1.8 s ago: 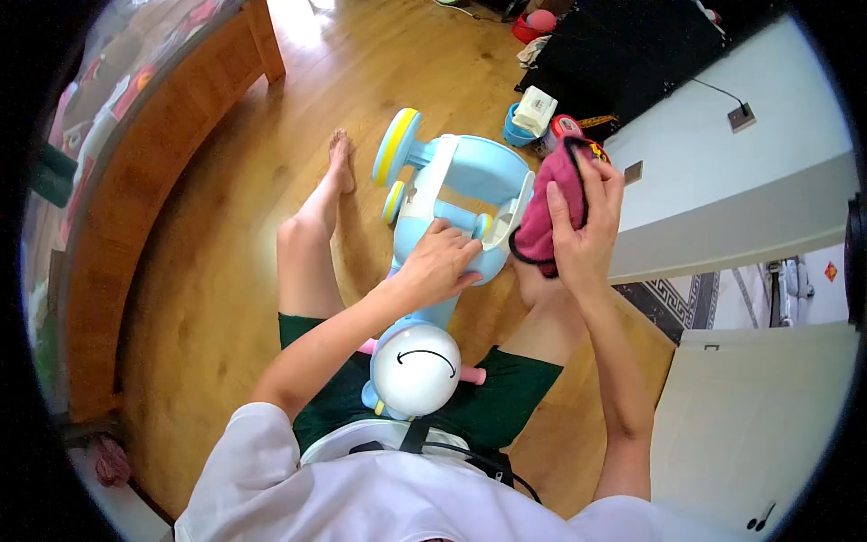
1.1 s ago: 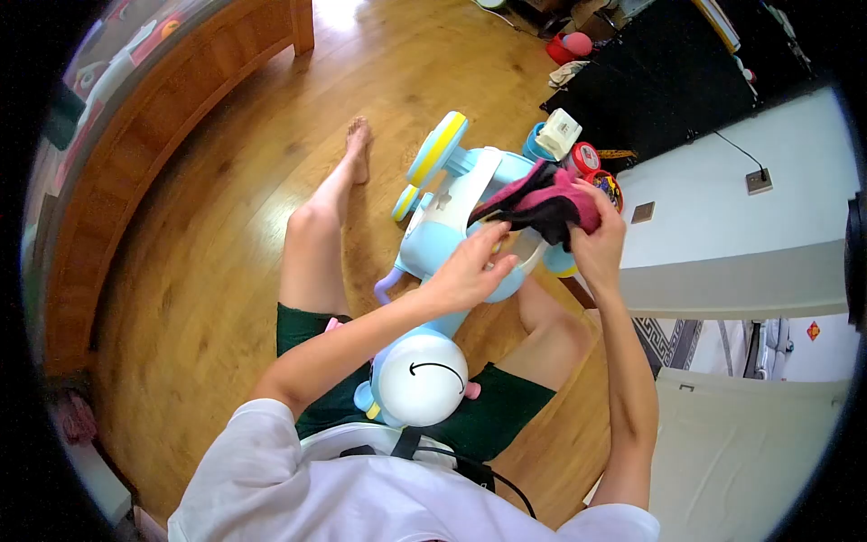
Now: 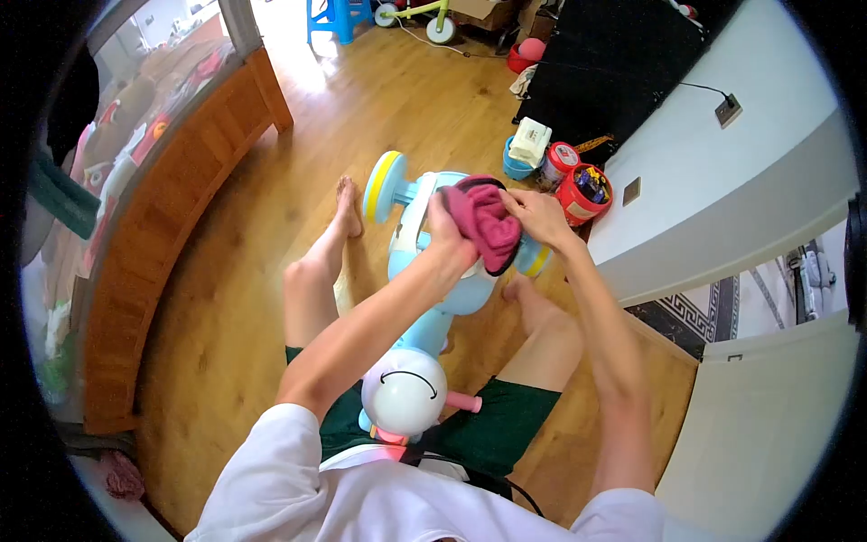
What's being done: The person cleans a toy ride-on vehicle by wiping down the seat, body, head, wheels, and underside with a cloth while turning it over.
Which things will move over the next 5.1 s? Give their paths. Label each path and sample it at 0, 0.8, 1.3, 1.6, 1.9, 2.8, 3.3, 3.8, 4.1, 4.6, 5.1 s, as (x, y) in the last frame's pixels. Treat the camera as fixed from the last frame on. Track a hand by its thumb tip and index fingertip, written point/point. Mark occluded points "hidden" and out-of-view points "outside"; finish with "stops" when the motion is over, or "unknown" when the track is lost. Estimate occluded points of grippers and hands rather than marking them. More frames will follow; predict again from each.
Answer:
light blue toy ride-on vehicle: (436, 278) (447, 283) (442, 283) (440, 285) (423, 270) (415, 275) (418, 276) (415, 278) (412, 278) (424, 291) (422, 293)
pink and dark gray cloth: (481, 220) (480, 229) (475, 224) (488, 225) (521, 238) (500, 240) (494, 240) (499, 245) (492, 250) (411, 105) (435, 198)
left hand: (437, 187)/(480, 180) (442, 193)/(479, 188) (441, 179)/(476, 178) (459, 179)/(476, 181) (497, 206)/(495, 209) (481, 197)/(496, 202) (476, 195)/(480, 199) (484, 231)/(449, 203) (473, 247)/(469, 215) (403, 96)/(409, 72) (421, 183)/(423, 146)
right hand: (499, 193)/(503, 201) (505, 192)/(501, 198) (505, 192)/(505, 202) (506, 196)/(506, 201) (514, 207)/(513, 205) (509, 196)/(510, 194) (505, 195)/(507, 192) (505, 197)/(512, 199) (505, 200)/(510, 197) (542, 170)/(540, 158) (443, 216)/(442, 170)

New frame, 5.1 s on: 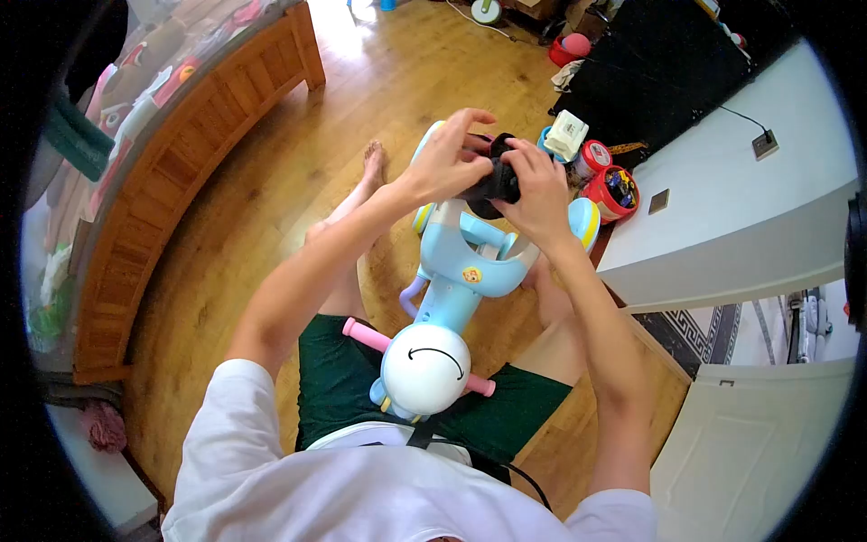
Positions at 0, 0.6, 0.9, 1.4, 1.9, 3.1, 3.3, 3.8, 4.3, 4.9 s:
pink and dark gray cloth: (493, 176) (491, 177) (525, 186) (585, 206) (513, 196) (487, 230) (488, 222) (497, 220) (544, 174) (595, 263)
left hand: (484, 159)/(488, 122) (476, 141)/(476, 114) (476, 144)/(469, 130) (484, 170)/(461, 154) (477, 184)/(464, 158) (474, 186)/(475, 150) (475, 188)/(474, 151) (473, 189)/(472, 150) (473, 187)/(471, 151) (500, 197)/(533, 161)
right hand: (496, 196)/(504, 149) (514, 182)/(503, 155) (551, 204)/(544, 175) (606, 202)/(605, 167) (501, 232)/(496, 206) (483, 209)/(482, 206) (487, 204)/(483, 197) (508, 202)/(509, 193) (584, 152)/(580, 139) (630, 282)/(635, 265)

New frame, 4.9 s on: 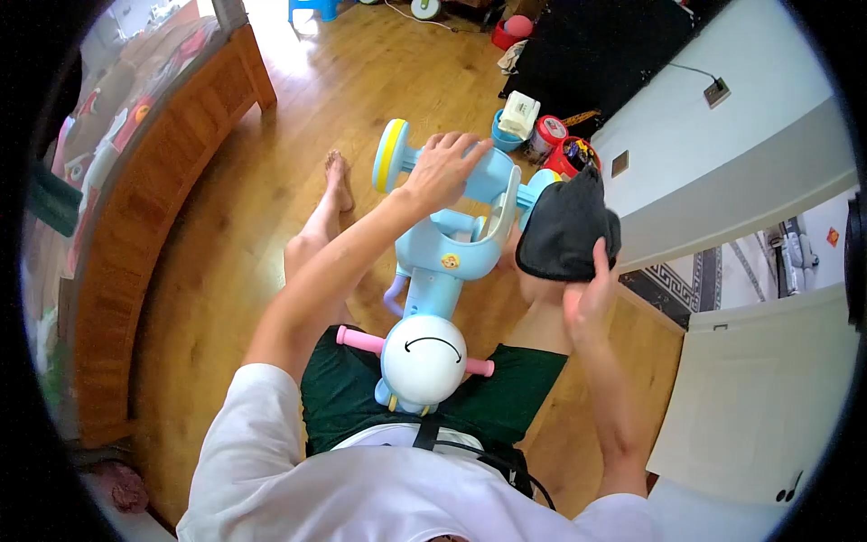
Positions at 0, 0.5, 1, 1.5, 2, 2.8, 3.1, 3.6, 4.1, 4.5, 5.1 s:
light blue toy ride-on vehicle: (444, 255) (459, 253) (462, 254) (463, 254) (464, 254) (472, 254) (464, 258) (471, 256) (465, 246) (480, 243) (474, 225)
pink and dark gray cloth: (566, 228) (520, 289) (522, 294) (523, 294) (525, 294) (568, 282) (583, 240) (529, 234) (530, 208) (516, 225) (509, 229)
right hand: (603, 239)/(605, 223) (547, 302)/(551, 285) (547, 309)/(549, 291) (546, 309)/(549, 291) (546, 308)/(550, 291) (586, 302)/(594, 287) (583, 260)/(585, 253) (480, 251)/(524, 214) (502, 216)/(531, 192) (502, 256)/(526, 234) (494, 241)/(511, 221)

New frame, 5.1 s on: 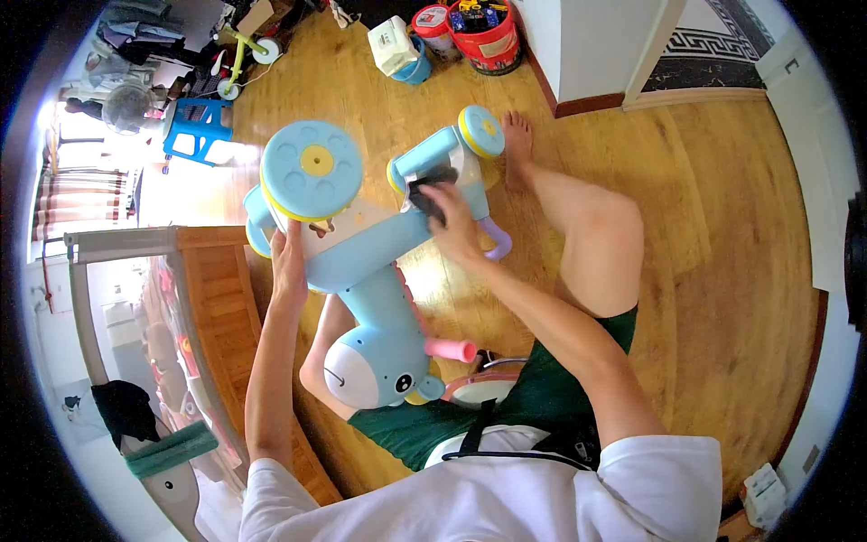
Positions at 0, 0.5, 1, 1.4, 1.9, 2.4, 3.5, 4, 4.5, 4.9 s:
light blue toy ride-on vehicle: (373, 251) (367, 256) (372, 246) (383, 237) (371, 217) (378, 253) (405, 296) (403, 301) (380, 296) (393, 294)
pink and dark gray cloth: (432, 194) (431, 201) (486, 180) (501, 193) (465, 222) (476, 226) (457, 267) (305, 330) (357, 312) (337, 268)
left hand: (293, 212)/(307, 211) (274, 238)/(296, 239) (278, 252)/(290, 248) (302, 244)/(284, 225) (321, 265)/(310, 252) (379, 346)/(362, 329) (426, 379)/(419, 366) (445, 402)/(440, 383) (378, 412)/(377, 380) (386, 409)/(385, 379)
right hand: (432, 219)/(424, 188) (443, 236)/(429, 211) (499, 184)/(494, 164) (499, 172)/(500, 161) (472, 198)/(476, 184) (475, 213)/(477, 193) (451, 250)/(460, 239) (308, 335)/(300, 321) (349, 320)/(351, 302) (333, 274)/(332, 253)

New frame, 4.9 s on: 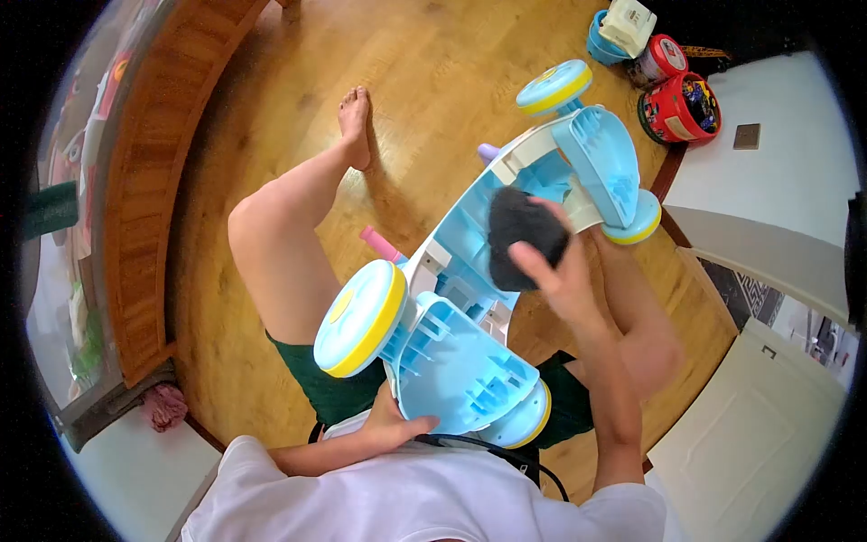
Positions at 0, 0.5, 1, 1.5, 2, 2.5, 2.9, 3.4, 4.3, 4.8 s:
light blue toy ride-on vehicle: (481, 264) (480, 255) (481, 264) (484, 264) (490, 260) (495, 267) (502, 273) stops
pink and dark gray cloth: (523, 238) (467, 228) (522, 168) (521, 161) (558, 204) (541, 185) (553, 300) (593, 244) (568, 243) (611, 253)
right hand: (517, 244)/(524, 206) (480, 240)/(466, 209) (516, 191)/(509, 155) (521, 181)/(502, 153) (557, 229)/(573, 195) (544, 202)/(542, 165) (569, 305)/(590, 277) (582, 266)/(594, 230) (566, 263)/(571, 233) (616, 272)/(628, 236)

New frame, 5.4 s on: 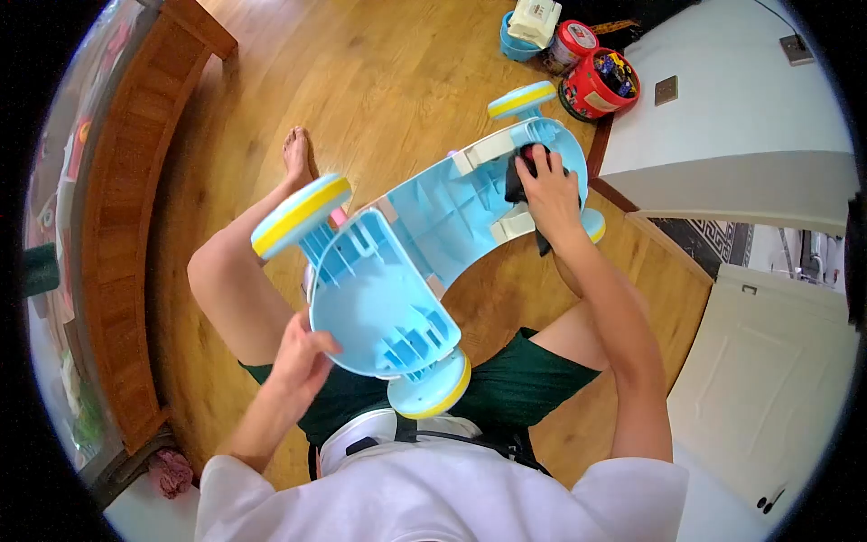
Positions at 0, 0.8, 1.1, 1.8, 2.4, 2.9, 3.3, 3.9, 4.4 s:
light blue toy ride-on vehicle: (433, 241) (449, 253) (455, 253) (451, 237) (454, 171) (385, 182) (388, 227) (395, 262) (381, 279)
pink and dark gray cloth: (528, 183) (619, 252) (603, 187) (585, 166) (552, 44) (450, 63) (453, 206) (433, 344) (425, 364)
left hand: (339, 348)/(344, 305) (300, 303)/(312, 269) (303, 308)/(320, 274) (303, 304)/(309, 261) (363, 308)/(360, 297) (372, 301)/(384, 298) (374, 299)/(385, 295) (375, 284)/(385, 276) (357, 313)/(371, 299)
right hand: (536, 184)/(523, 161) (650, 235)/(659, 223) (607, 173)/(613, 159) (585, 179)/(592, 155) (565, 58)/(553, 19) (443, 77)/(401, 45) (434, 223)/(398, 203) (413, 357)/(383, 352) (415, 376)/(386, 367)

